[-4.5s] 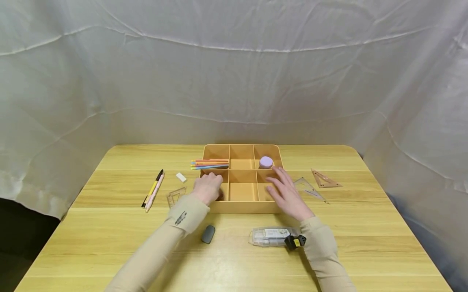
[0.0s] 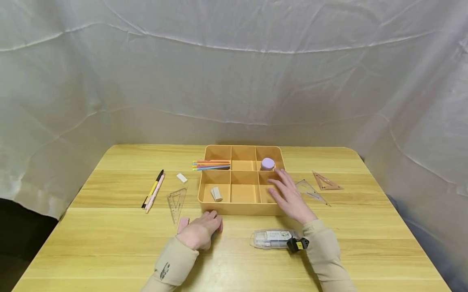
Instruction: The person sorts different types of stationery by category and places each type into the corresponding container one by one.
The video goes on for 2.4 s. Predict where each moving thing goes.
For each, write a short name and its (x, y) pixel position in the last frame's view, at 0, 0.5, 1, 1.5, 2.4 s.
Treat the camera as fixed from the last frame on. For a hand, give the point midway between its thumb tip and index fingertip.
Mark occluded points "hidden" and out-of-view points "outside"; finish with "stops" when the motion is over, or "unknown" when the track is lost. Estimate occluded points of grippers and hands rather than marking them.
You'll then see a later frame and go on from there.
left hand: (210, 236) (211, 239) (216, 240) (220, 232) unknown

